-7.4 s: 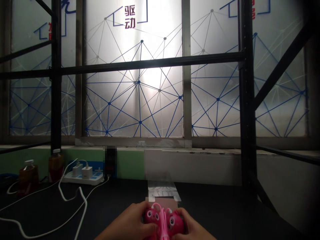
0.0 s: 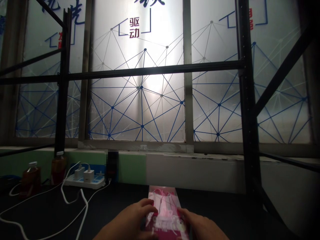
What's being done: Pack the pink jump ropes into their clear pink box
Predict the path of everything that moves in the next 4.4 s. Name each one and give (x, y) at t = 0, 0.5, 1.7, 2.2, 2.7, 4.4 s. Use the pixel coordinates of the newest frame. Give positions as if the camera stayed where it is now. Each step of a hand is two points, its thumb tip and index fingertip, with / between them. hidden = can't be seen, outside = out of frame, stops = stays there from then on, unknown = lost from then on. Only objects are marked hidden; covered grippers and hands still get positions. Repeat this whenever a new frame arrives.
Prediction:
clear pink box: (166, 213) (166, 213) (165, 212) (166, 211) (164, 211) (167, 204)
pink jump rope with bear handles: (165, 206) (165, 206) (164, 204) (165, 203) (164, 202) (166, 196)
left hand: outside/(161, 215) outside/(160, 217) (152, 230)/(156, 216) (151, 227)/(157, 218) (147, 226)/(154, 228) (150, 203)/(153, 196)
right hand: outside/(175, 213) outside/(176, 212) (187, 239)/(176, 216) (186, 230)/(179, 220) unknown

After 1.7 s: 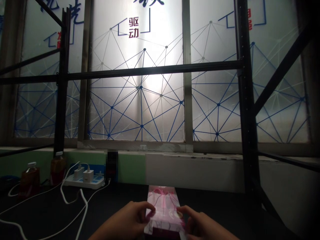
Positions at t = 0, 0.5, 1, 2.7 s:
clear pink box: (165, 212) (165, 210) (164, 211) (166, 204)
pink jump rope with bear handles: (163, 203) (164, 202) (164, 202) (166, 196)
left hand: (152, 230)/(156, 216) (151, 227)/(156, 217) (147, 226)/(154, 227) (150, 203)/(153, 195)
right hand: (187, 239)/(175, 216) (186, 229)/(179, 220) unknown

